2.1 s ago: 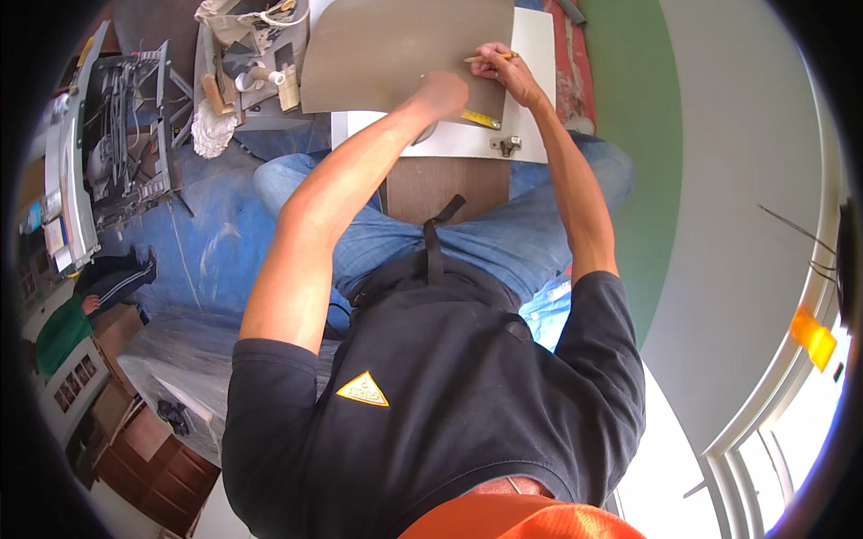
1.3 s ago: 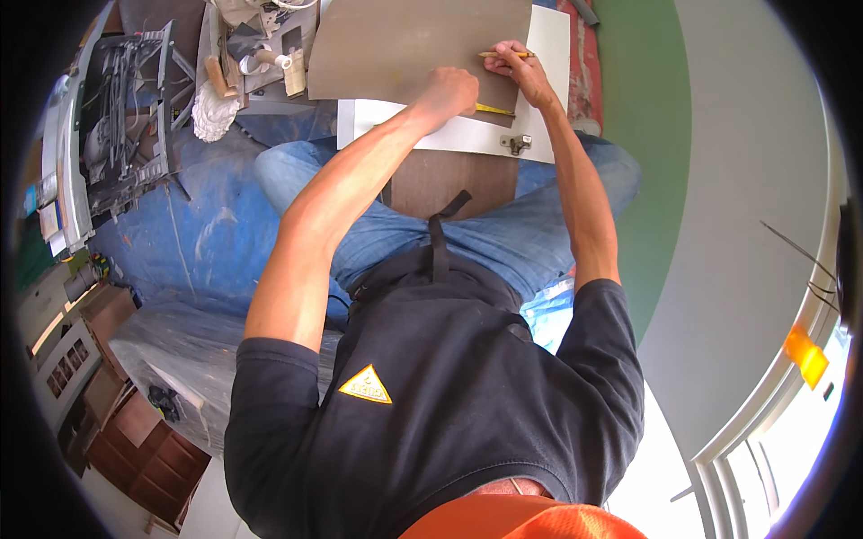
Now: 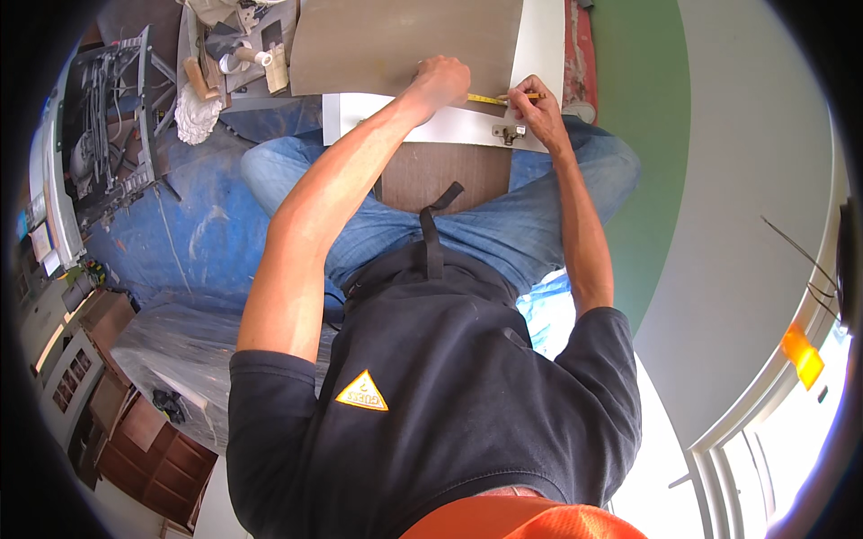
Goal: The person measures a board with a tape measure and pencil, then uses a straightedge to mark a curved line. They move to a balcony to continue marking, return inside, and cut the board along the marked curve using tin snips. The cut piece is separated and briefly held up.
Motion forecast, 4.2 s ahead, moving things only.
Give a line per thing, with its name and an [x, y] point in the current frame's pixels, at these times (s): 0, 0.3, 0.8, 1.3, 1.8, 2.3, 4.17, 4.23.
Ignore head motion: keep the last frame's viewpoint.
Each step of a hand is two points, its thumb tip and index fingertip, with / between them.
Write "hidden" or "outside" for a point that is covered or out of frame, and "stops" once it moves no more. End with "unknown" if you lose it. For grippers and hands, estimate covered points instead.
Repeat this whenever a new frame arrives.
brown laminate sheet: [406, 43] [406, 43] [406, 43] [406, 43] [406, 43] [385, 39] stops
yellow pencil: [523, 96] [523, 96] [523, 96] [523, 94] [528, 90] [534, 64] [545, 45] [545, 44]
left hand: [449, 89]/[446, 89] [450, 89]/[448, 88] [449, 88]/[447, 88] [450, 90]/[449, 88] [452, 90]/[450, 88] [458, 95]/[455, 86] [179, 100]/[186, 106] [174, 97]/[179, 104]
right hand: [511, 93]/[514, 99] [509, 92]/[513, 99] [509, 92]/[513, 98] [510, 90]/[514, 97] [521, 82]/[520, 93] [522, 63]/[522, 76] [526, 43]/[534, 51] [526, 43]/[533, 50]

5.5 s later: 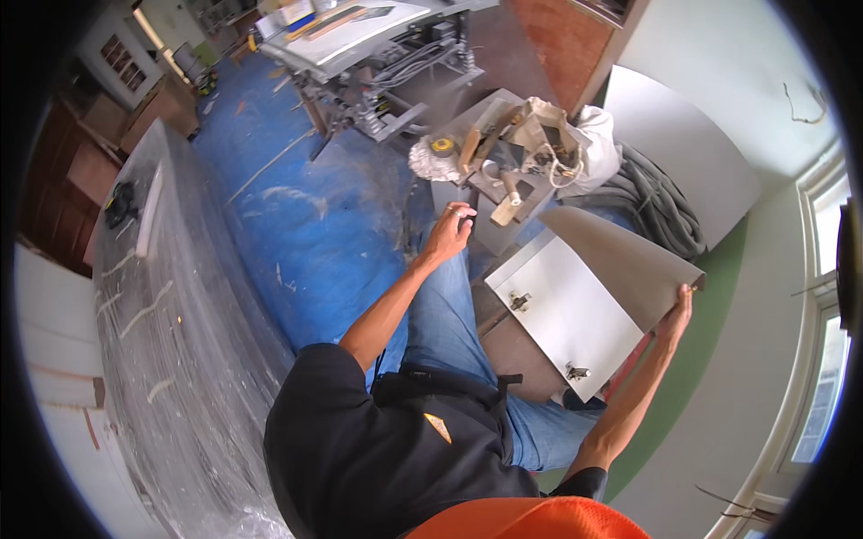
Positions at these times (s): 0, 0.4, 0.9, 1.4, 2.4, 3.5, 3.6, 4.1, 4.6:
brown laminate sheet: [628, 264] [636, 272] [690, 264] [645, 311] [288, 281] [202, 145] [201, 132] [191, 105] [180, 98]
yellow pencil: hidden hidden [758, 238] [731, 276] hidden hidden hidden hidden hidden
left hand: [471, 222]/[474, 214] [471, 251]/[474, 245] [415, 304]/[417, 296] [414, 332]/[413, 333] [207, 280]/[229, 279] [168, 149]/[174, 151] [170, 138]/[175, 141] [167, 110]/[171, 115] [165, 99]/[168, 102]
right hand: [682, 286]/[679, 276] [703, 283]/[697, 278] [755, 234]/[738, 235] [730, 277]/[709, 270] [391, 235]/[405, 249] [308, 151]/[313, 157] [293, 139]/[298, 145] [298, 159]/[303, 165] [271, 110]/[273, 115]

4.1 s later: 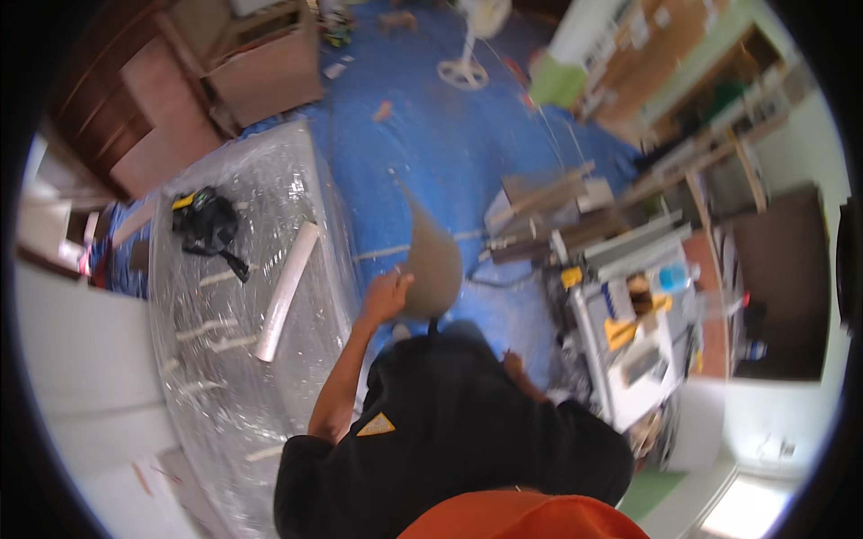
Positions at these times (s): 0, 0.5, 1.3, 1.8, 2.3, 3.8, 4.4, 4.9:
brown laminate sheet: [431, 263] [387, 172] [399, 142] [407, 117] [438, 157] [548, 497] outside outside
long wooden straightedge strip: [542, 193] [542, 193] [548, 193] [534, 167] [548, 207] outside outside outside
left hand: [409, 276]/[400, 267] [368, 182]/[364, 178] [376, 141]/[373, 144] [386, 111]/[386, 112] [424, 147]/[428, 145] [546, 478]/[549, 481] [575, 536]/[575, 532] [592, 537]/[589, 528]
right hand: [498, 351]/[498, 358] [476, 248]/[474, 253] [511, 222]/[512, 232] [487, 211]/[474, 216] [463, 250]/[453, 252] [460, 509]/[455, 500] outside outside

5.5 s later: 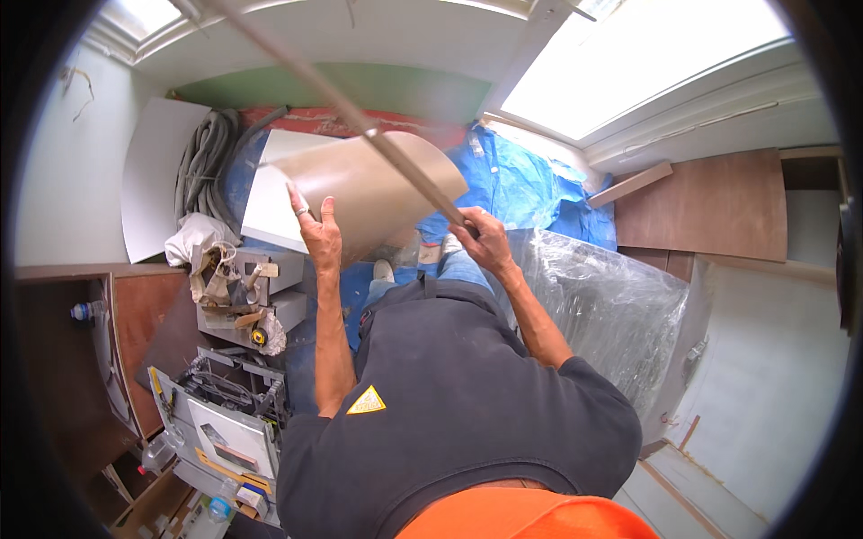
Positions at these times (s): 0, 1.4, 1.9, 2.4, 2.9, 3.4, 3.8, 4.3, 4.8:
brown laminate sheet: [371, 191] [470, 131] [447, 108] [449, 112] [463, 117] [465, 124] [464, 119] [476, 115] [491, 112]
long wooden straightedge strip: [357, 121] [418, 121] [402, 123] [410, 129] [438, 143] [439, 151] [441, 146] [472, 150] [498, 153]
white-framed glass door with lever handle: [634, 57] [634, 57] [639, 29] [660, 17] [662, 19] [670, 35] [683, 40] [673, 11] [668, 7]
left hand: [326, 201]/[292, 185] [410, 129]/[409, 142] [395, 111]/[393, 125] [401, 117]/[399, 131] [428, 130]/[426, 146] [429, 138]/[428, 154] [434, 134]/[433, 148] [458, 139]/[458, 153] [477, 140]/[476, 155]
right hand: [451, 230]/[456, 216] [493, 142]/[497, 142] [580, 27]/[584, 30] [574, 15]/[578, 18] outside outside outside outside outside

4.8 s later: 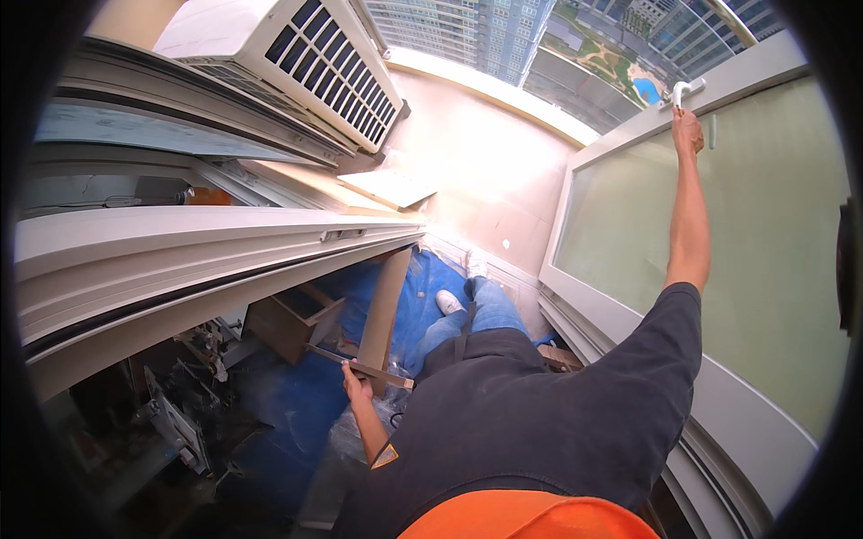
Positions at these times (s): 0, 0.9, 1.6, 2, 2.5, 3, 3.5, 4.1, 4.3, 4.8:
brown laminate sheet: [383, 313] [439, 300] [446, 323] [504, 303] [501, 226] [499, 151] [474, 172] [472, 176] [476, 173] [483, 174]
yellow pencil: hidden hidden [508, 337] [543, 322] [550, 239] hidden hidden hidden hidden hidden
long wooden straightedge strip: [361, 368] [406, 337] [496, 339] [528, 307] [539, 224] [542, 186] [510, 189] [492, 181] [492, 179] [499, 185]
left hand: [340, 361]/[349, 358] [402, 331]/[411, 330] [449, 333]/[453, 326] [487, 312]/[495, 306] [495, 235]/[504, 234] [472, 178]/[483, 177] [448, 199]/[455, 199] [440, 202]/[444, 202] [442, 199]/[445, 200] [444, 189]/[445, 189]
right hand: [674, 106]/[677, 111] [424, 365]/[418, 339] [498, 350]/[504, 334] [529, 327]/[535, 313] [541, 242]/[545, 231] [548, 220]/[550, 210] [520, 223]/[520, 214] [509, 217]/[512, 215] stops

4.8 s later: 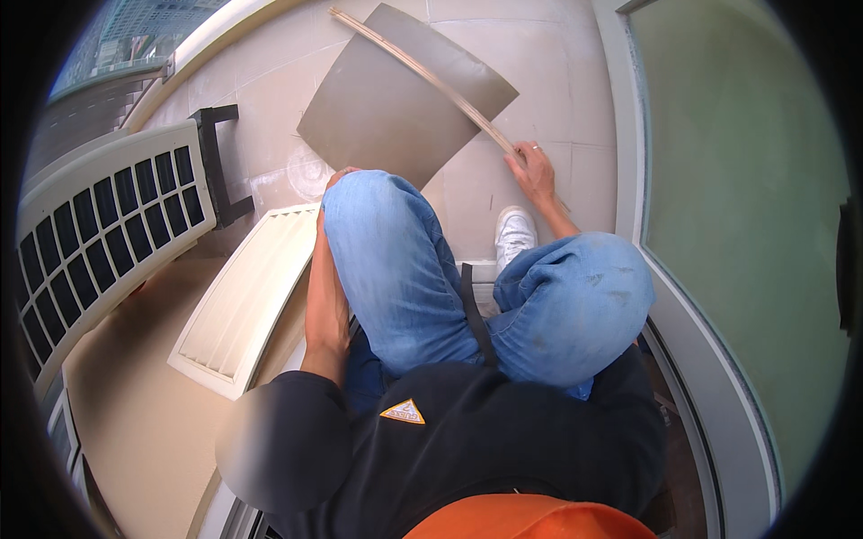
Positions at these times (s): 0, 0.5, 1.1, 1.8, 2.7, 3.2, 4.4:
brown laminate sheet: [405, 101] [404, 110] [421, 126] stops
left hand: [357, 173]/[362, 170] [418, 136]/[405, 104] [417, 81]/[396, 52] [416, 81]/[398, 49] [401, 86]/[392, 49] [401, 87]/[391, 50] [434, 70]/[394, 53]

